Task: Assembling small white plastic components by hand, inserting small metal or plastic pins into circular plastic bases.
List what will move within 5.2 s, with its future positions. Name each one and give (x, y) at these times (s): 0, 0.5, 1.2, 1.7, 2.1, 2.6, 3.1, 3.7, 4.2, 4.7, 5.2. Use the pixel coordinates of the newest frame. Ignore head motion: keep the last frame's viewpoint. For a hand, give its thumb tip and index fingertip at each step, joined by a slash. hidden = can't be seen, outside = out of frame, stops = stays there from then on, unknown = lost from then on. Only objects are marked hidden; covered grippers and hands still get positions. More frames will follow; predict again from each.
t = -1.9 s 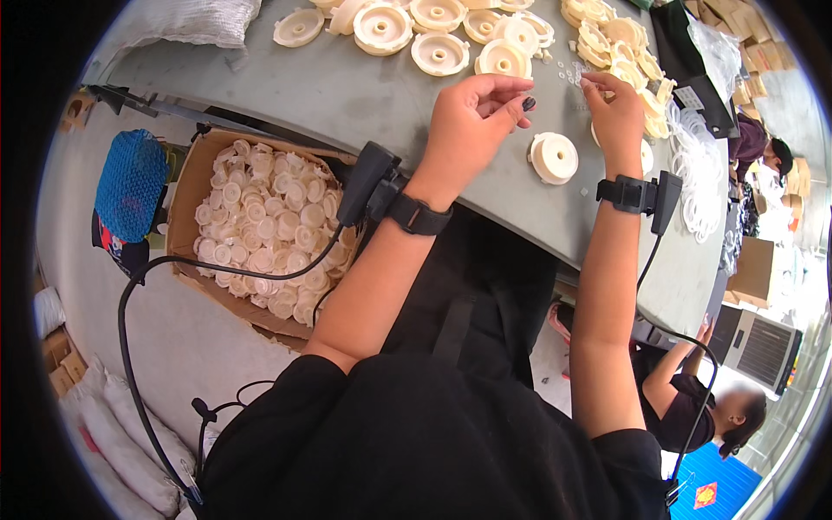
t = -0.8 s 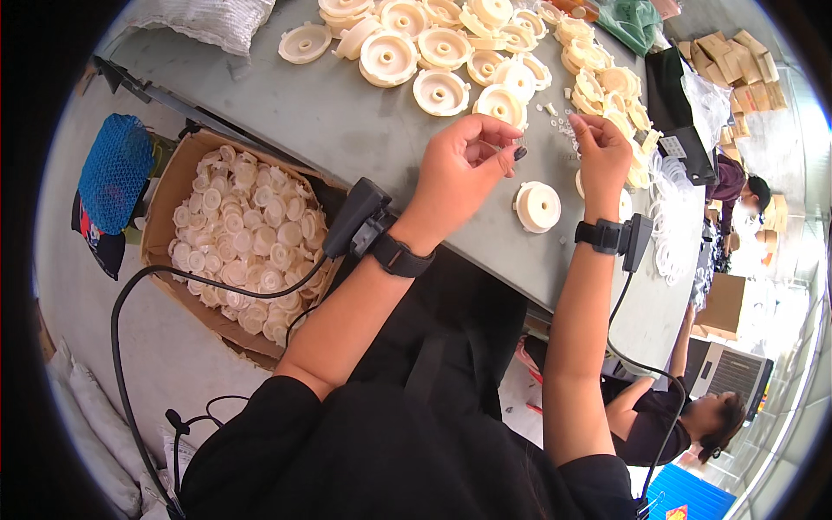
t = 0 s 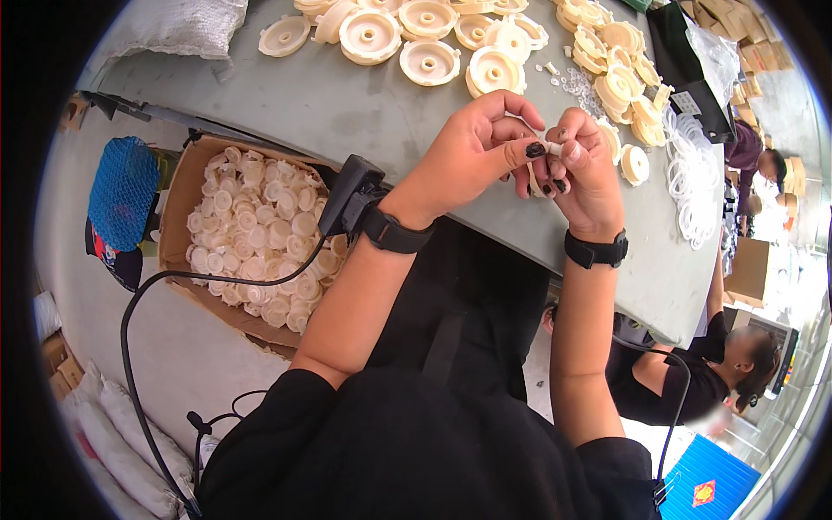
cream round plastic base: (539, 178) (539, 178) (579, 177) (595, 194) (586, 193) (567, 199) (544, 169) (536, 164) (521, 168) (541, 225) (548, 232)
small white plastic pin: (553, 148) (607, 145) (588, 193) (584, 197) (579, 199) (563, 207) hidden hidden hidden (564, 201) (572, 218)
small metal spring: (542, 140) (561, 159) (585, 184) (584, 190) hidden hidden hidden hidden hidden hidden hidden
small clear washer: hidden hidden hidden hidden hidden hidden hidden hidden (585, 108) (554, 197) (560, 212)
left hand: (542, 143)/(545, 133) (557, 161)/(546, 122) (550, 147)/(570, 151) (604, 222)/(594, 173) (589, 213)/(582, 176) (567, 211)/(567, 182) (543, 164)/(545, 143) (538, 164)/(541, 131) (514, 163)/(520, 110) (518, 200)/(560, 153) (524, 214)/(573, 170)
right hand: (564, 142)/(561, 138) (615, 154)/(606, 137) (592, 205)/(592, 186) (592, 206)/(591, 191) (584, 203)/(597, 181) (566, 207)/(579, 196) (591, 94)/(592, 91) (571, 81)/(572, 79) (597, 103)/(594, 99) (555, 208)/(567, 194) (570, 220)/(563, 209)

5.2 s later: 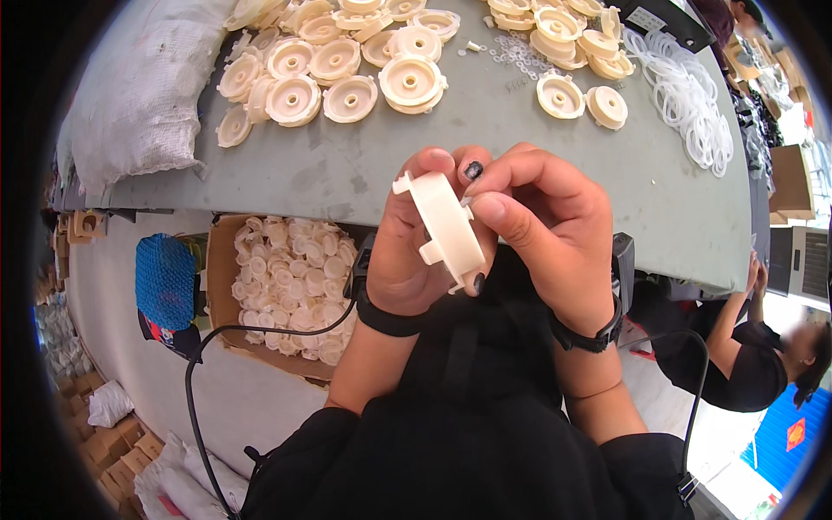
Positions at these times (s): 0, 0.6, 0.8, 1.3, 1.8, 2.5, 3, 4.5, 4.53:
cream round plastic base: (446, 227) (419, 246) (412, 247) (418, 284) (446, 331) (447, 383) (436, 351) (504, 409) (502, 408)
small white plastic pin: (465, 204) (445, 226) (438, 228) (446, 268) (476, 315) hidden hidden hidden hidden
small clear washer: (467, 200) (453, 234) (446, 233) (463, 248) hidden hidden hidden hidden hidden
left hand: (411, 220)/(438, 155) (373, 204)/(384, 156) (370, 220)/(377, 166) (384, 239)/(396, 217) (441, 315)/(447, 267) (443, 366)/(446, 349) (419, 327)/(420, 305) (512, 421)/(518, 449) (512, 419)/(517, 447)
right hand: (477, 205)/(474, 195) (454, 243)/(473, 227) (449, 246)/(461, 229) (470, 261)/(479, 233) (498, 307)/(504, 287) (487, 324)/(516, 317) (484, 315)/(535, 301) (532, 425)/(578, 386) (531, 424)/(577, 386)

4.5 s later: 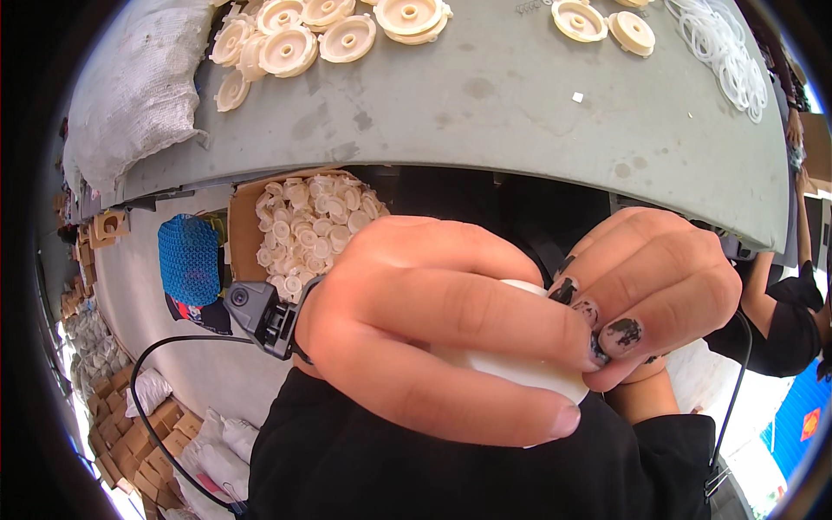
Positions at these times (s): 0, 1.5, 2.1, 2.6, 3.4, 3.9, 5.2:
cream round plastic base: (520, 364) (419, 132) (474, 77) stops
translucent white rubber ring: hidden hidden hidden hidden (693, 22) (639, 7) (481, 70)
left hand: (536, 378)/(538, 419) (388, 122)/(400, 86) (512, 139)/(505, 62) (512, 124)/(487, 49) (509, 118)/(476, 45) (504, 88)/(463, 28) (443, 64)/(445, 57)
right hand: (559, 386)/(620, 337) (547, 127)/(538, 114) (654, 6)/outside (674, 16)/(680, 14) (694, 2)/(691, 1) (651, 44)/(653, 27) (523, 64)/(518, 60)

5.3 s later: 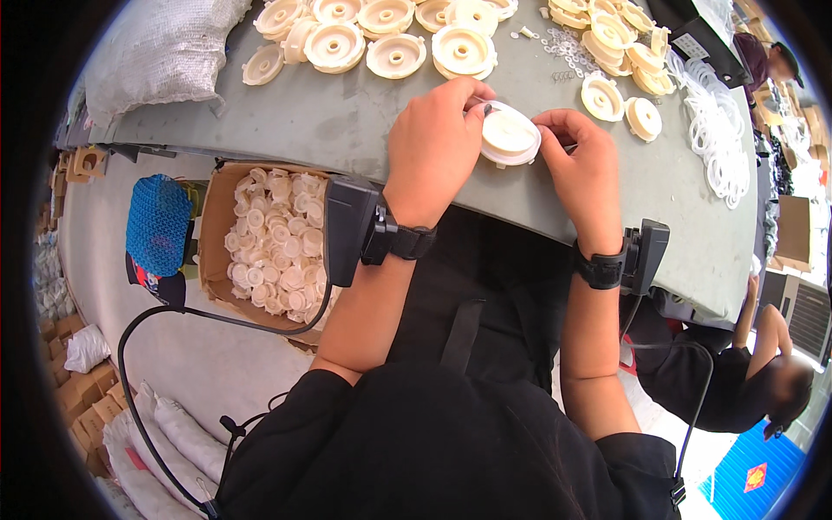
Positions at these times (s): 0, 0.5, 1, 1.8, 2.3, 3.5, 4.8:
cream round plastic base: (508, 136) (509, 149) (516, 149) (492, 150) (319, 234) hidden hidden
translucent white rubber ring: (508, 126) (513, 138) (515, 139) (494, 148) (322, 230) hidden hidden
cream round plastic base: (463, 49) (463, 49) (463, 49) (463, 49) (463, 49) (534, 150) (528, 153)
left hand: (477, 107)/(480, 99) (487, 121)/(487, 118) (484, 123)/(486, 114) (498, 176)/(482, 117) (327, 253)/(321, 207) (543, 169)/(542, 118) (509, 112)/(510, 118)
right hand: (542, 130)/(539, 125) (537, 147)/(540, 142) (544, 133)/(545, 132) (549, 140)/(544, 131) (556, 133)/(556, 124) (587, 100)/(593, 89) (602, 140)/(608, 118)

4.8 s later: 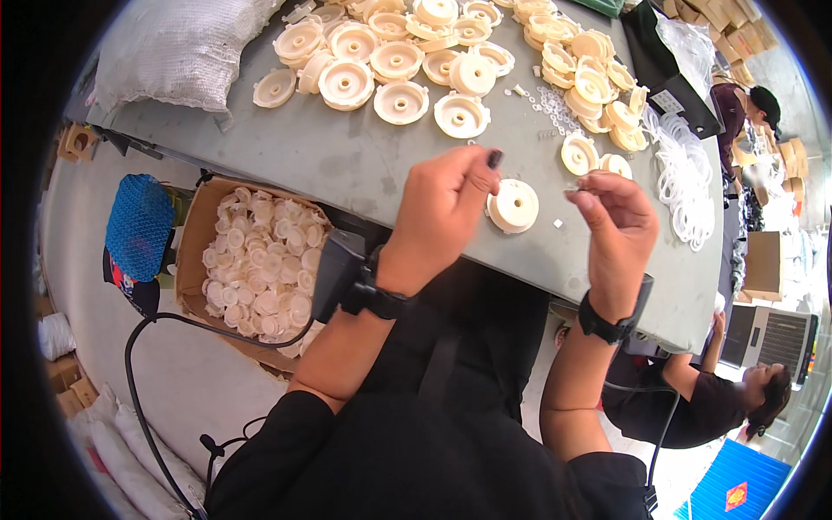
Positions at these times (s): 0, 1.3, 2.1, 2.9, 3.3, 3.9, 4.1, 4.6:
cream round plastic base: (512, 205) (551, 196) (492, 175) (469, 150) (474, 154) (476, 158) stops
small metal spring: (573, 190) (556, 210) (494, 176) (471, 152) (475, 157) (482, 164) (484, 167) hidden
small white plastic pin: (520, 91) (520, 91) (520, 91) (515, 157) (481, 172) stops
left hand: (500, 169)/(499, 173) (531, 189)/(549, 180) (491, 179)/(490, 159) (464, 153)/(462, 133) (468, 163)/(463, 137) (494, 185)/(474, 140) stops
right hand: (577, 196)/(584, 177) (564, 223)/(567, 207) (539, 193)/(536, 181) (529, 160)/(521, 143) (498, 180)/(495, 168) (503, 173)/(504, 162) (500, 178)/(500, 166) (490, 175)/(494, 164)

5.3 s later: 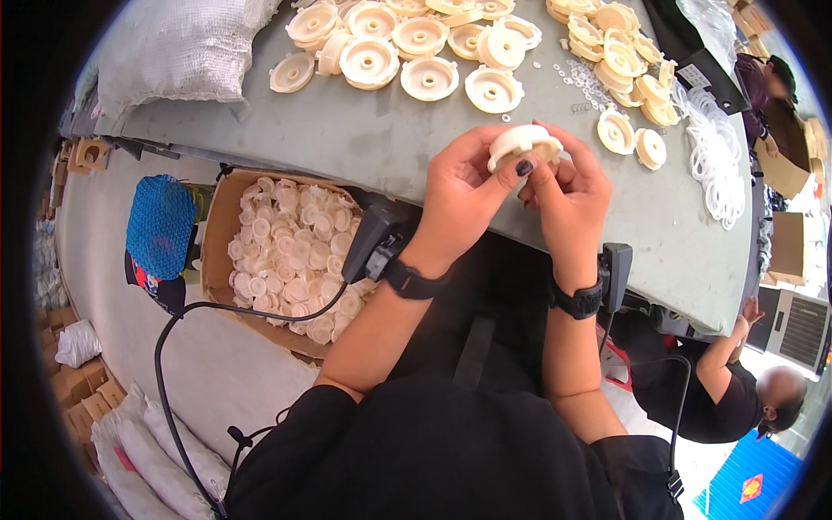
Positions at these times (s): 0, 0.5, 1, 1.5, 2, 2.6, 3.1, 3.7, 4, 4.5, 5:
cream round plastic base: (525, 148) (555, 210) (479, 150) (476, 153) (462, 153) (458, 201) (460, 214) (473, 222) (442, 149) (498, 172) (501, 168)
small clear washer: (506, 118) (506, 118) (506, 118) (499, 119) (514, 114) (483, 178) (490, 201) hidden hidden hidden hidden
left hand: (523, 162)/(521, 133) (550, 221)/(557, 197) (477, 146)/(482, 130) (470, 156)/(479, 120) (454, 159)/(462, 115) (446, 180)/(460, 151) (447, 198)/(459, 160) (450, 222)/(466, 177) (457, 151)/(455, 127) (500, 206)/(512, 150) (508, 193)/(501, 139)
right hand: (527, 157)/(545, 137) (558, 224)/(572, 204) (612, 126)/(610, 114) (510, 127)/(513, 121) (520, 121)/(521, 116) (482, 191)/(488, 179) (486, 212)/(494, 198) (519, 211)/(520, 196) (528, 160)/(533, 131) (523, 103)/(527, 83) (568, 91)/(568, 81)

